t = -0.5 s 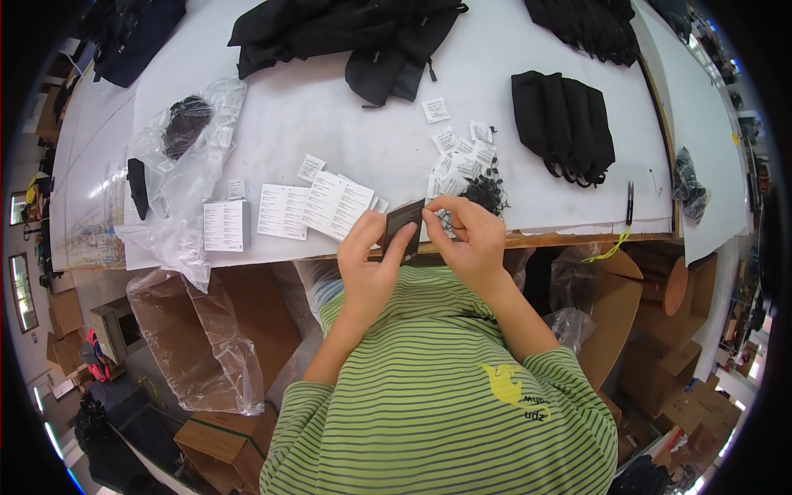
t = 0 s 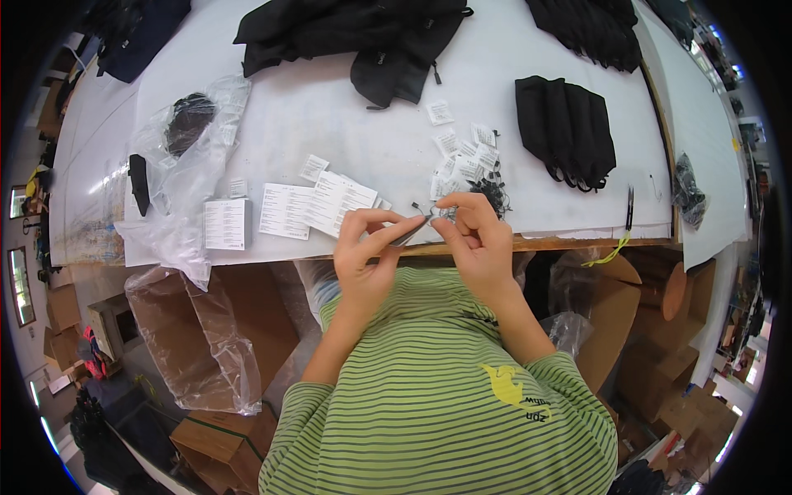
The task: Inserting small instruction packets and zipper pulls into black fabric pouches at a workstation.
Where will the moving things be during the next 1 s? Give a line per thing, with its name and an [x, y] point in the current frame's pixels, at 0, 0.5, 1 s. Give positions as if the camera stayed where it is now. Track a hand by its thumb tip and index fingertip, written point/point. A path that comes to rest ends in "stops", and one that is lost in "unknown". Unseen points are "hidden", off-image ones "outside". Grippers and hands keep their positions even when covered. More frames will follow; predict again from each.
dark rectangular hang tag: [410, 233] [412, 264] [419, 261]
left hand: [403, 239]/[418, 213] [414, 237]/[422, 238] [417, 240]/[418, 237]
right hand: [436, 222]/[442, 211] [431, 246]/[436, 235] [429, 247]/[435, 236]

